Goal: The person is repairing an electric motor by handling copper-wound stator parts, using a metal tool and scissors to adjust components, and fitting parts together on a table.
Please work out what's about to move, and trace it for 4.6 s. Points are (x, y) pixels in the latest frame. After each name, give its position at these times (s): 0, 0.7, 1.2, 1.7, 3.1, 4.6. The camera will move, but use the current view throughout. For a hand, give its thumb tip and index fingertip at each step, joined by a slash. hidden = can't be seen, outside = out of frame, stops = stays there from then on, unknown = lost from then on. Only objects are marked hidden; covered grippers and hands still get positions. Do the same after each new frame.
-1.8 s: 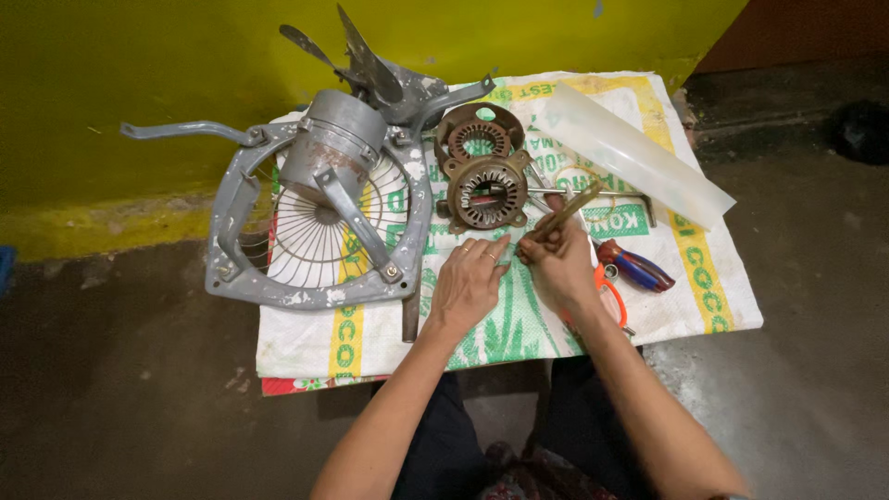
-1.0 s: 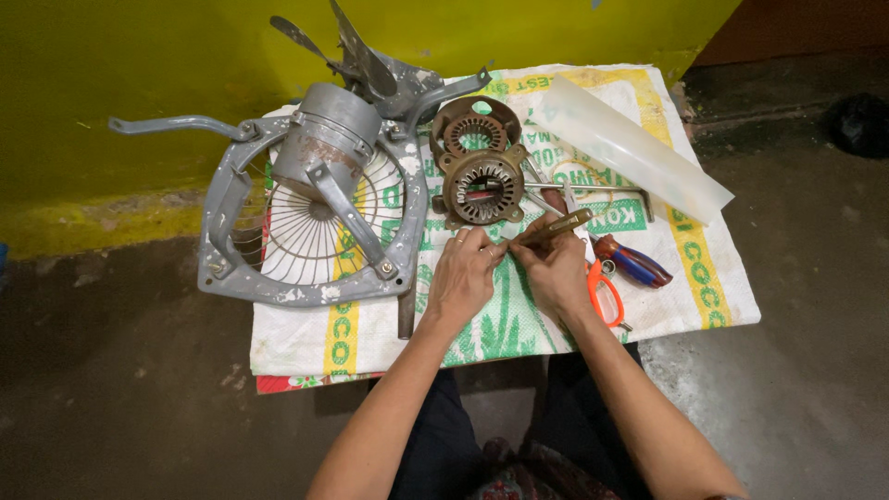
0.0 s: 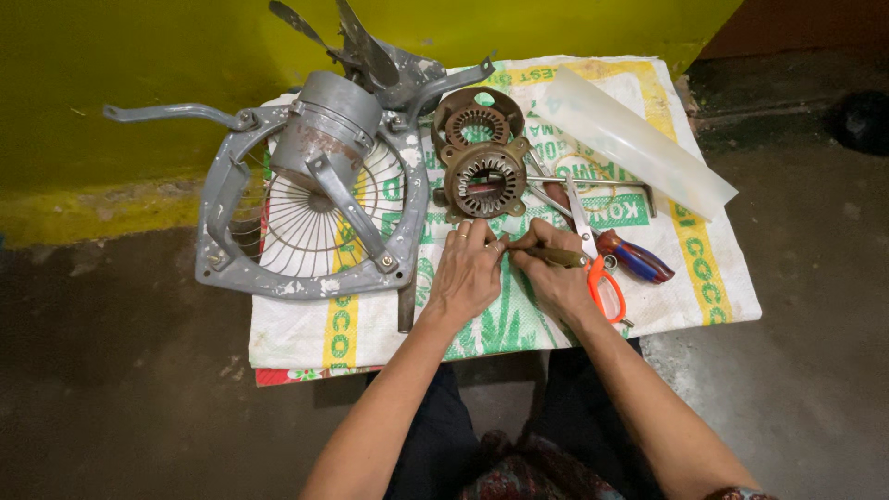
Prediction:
brass-colored pen-like tool: (547, 254) (561, 211) (532, 213) (535, 206) stops
left hand: (496, 256)/(502, 244) (502, 256)/(506, 241) (480, 247)/(504, 213) (502, 241)/(500, 236) (499, 236)/(493, 236) (501, 233)/(499, 231)
right hand: (517, 256)/(519, 251) (535, 255)/(542, 243) (518, 251)/(530, 231) (514, 248)/(514, 247) (505, 254)/(507, 232) (509, 249)/(506, 240)

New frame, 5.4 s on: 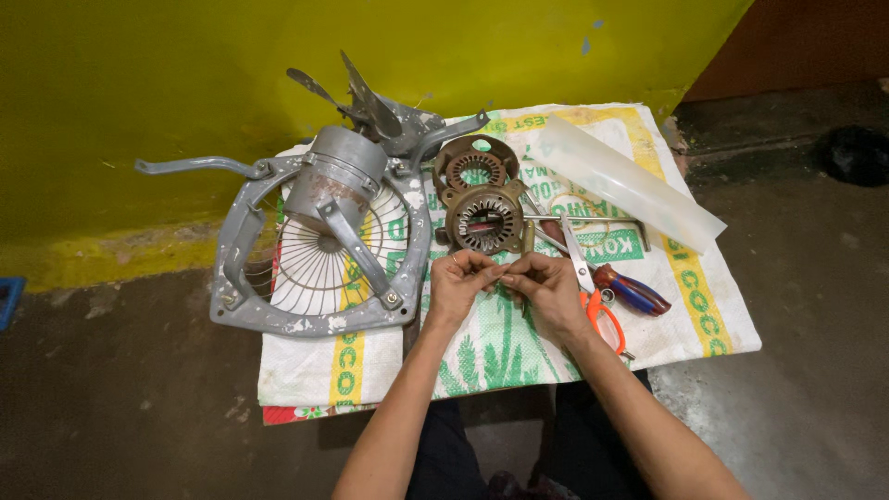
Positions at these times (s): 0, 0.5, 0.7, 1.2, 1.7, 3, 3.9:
round slotted motor stator with mounting lugs: (485, 222) (485, 222) (491, 225) (491, 227) (499, 221) stops
small translucent insulation strip: (500, 275) (497, 276) (496, 273) (495, 272) (498, 259) (502, 252) hidden
left hand: (501, 269)/(496, 267) (502, 218)/(486, 191) (523, 204)/(509, 171) (533, 199)/(503, 195) (503, 180)/(474, 194) (511, 186)/(481, 202) (512, 183)/(482, 200)
right hand: (506, 279)/(505, 277) (507, 277)/(508, 277) (505, 277)/(506, 276) (505, 277)/(506, 276) (514, 262)/(505, 255) (513, 256)/(514, 252) (506, 254)/(510, 255)

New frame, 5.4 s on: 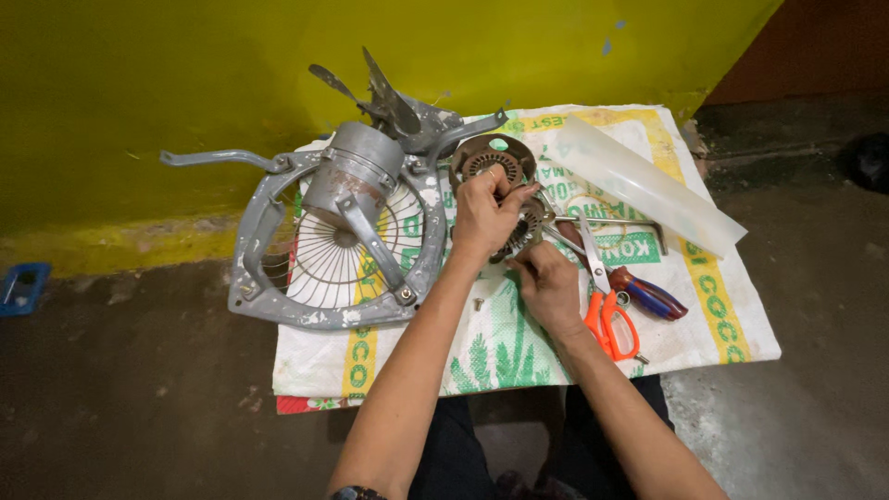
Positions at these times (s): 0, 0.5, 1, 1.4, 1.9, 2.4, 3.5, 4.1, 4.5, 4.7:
left hand: (529, 187)/(496, 203) (529, 187)/(496, 205) (524, 185)/(494, 201) (519, 186)/(493, 201) (532, 193)/(501, 207) (531, 194)/(497, 207) (533, 194)/(498, 206) (530, 183)/(502, 188) stops

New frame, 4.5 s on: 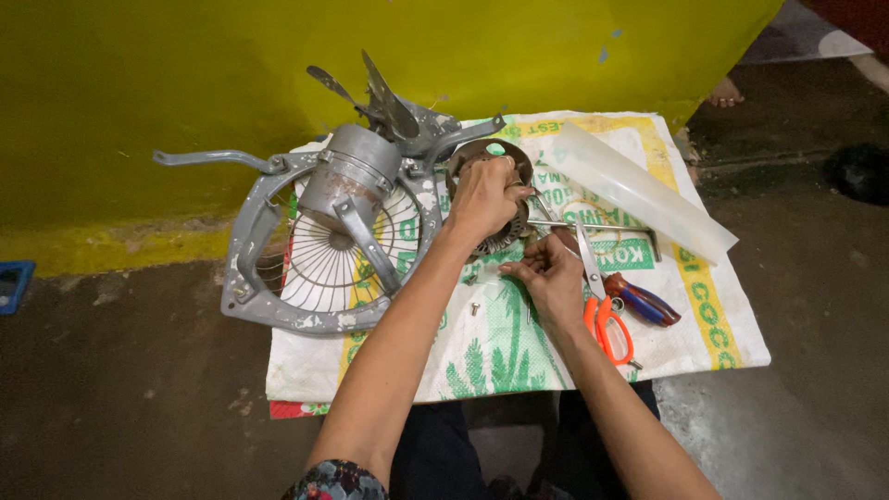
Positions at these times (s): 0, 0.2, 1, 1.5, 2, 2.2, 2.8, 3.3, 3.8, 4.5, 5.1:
left hand: (527, 189)/(503, 186) (530, 193)/(502, 192) (524, 192)/(501, 191) (529, 196)/(501, 186) (519, 197)/(497, 182) (519, 192)/(497, 182) (520, 193)/(496, 185) (508, 185)/(490, 169) (493, 256)/(477, 248) (487, 248)/(482, 250) (486, 249)/(481, 250)

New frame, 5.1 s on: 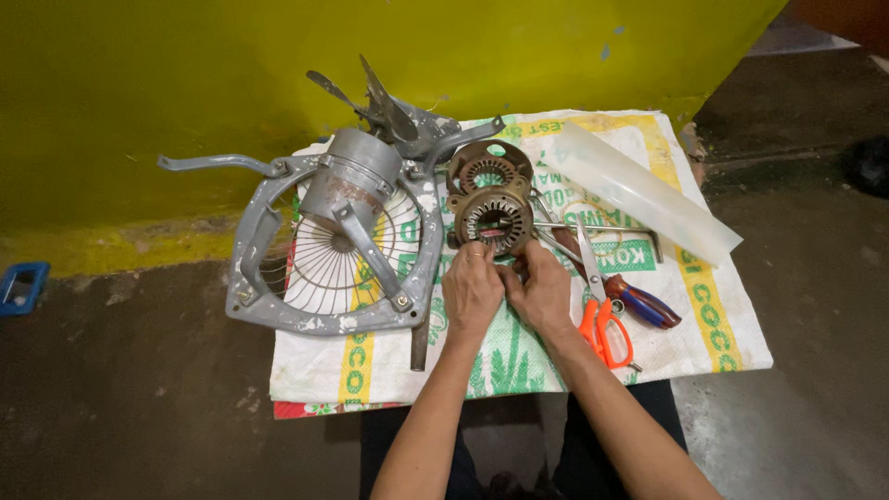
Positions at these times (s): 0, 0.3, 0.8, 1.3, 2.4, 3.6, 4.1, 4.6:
round slotted motor stator with mounting lugs: (493, 222) (492, 223) (492, 224) (494, 225) (501, 230) (506, 240) (521, 243) (519, 244)
left hand: (488, 251)/(483, 252) (489, 252)/(484, 255) (466, 241)/(455, 230) (456, 220)/(436, 197) (537, 206)/(516, 194) (526, 217)/(511, 211) (533, 231)/(521, 219) (534, 229)/(521, 217)
right hand: (502, 268)/(517, 257) (502, 268)/(514, 258) (497, 268)/(514, 256) (489, 277)/(493, 247) (500, 264)/(515, 266) (515, 264)/(565, 219) (501, 280)/(521, 226) (503, 282)/(517, 205)

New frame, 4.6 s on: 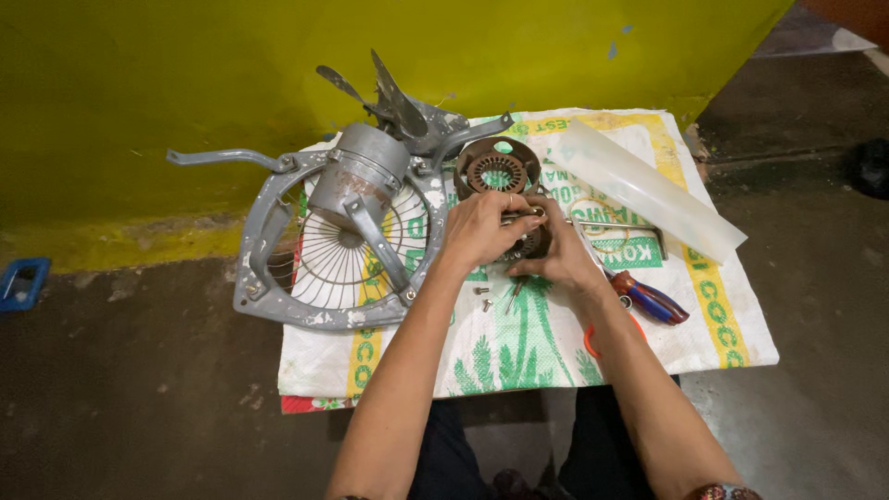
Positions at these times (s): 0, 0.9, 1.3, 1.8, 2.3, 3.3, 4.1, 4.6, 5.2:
round slotted motor stator with mounting lugs: (524, 237) (524, 240) (524, 241) (522, 243) (521, 245) (519, 255) (522, 256) (499, 220) (510, 220)
left hand: (538, 222)/(526, 211) (544, 229)/(530, 213) (544, 230)/(533, 214) (542, 228)/(529, 215) (539, 233)/(529, 219) (542, 253)/(530, 237) (544, 255)/(533, 240) (527, 185)/(502, 176) (536, 282)/(532, 259)
right hand: (508, 275)/(522, 199) (501, 270)/(518, 218) (504, 272)/(515, 215) (502, 276)/(519, 215) (503, 284)/(517, 216) (514, 233)/(514, 240) (520, 228)/(518, 226) (547, 252)/(548, 250) (538, 267)/(543, 258)

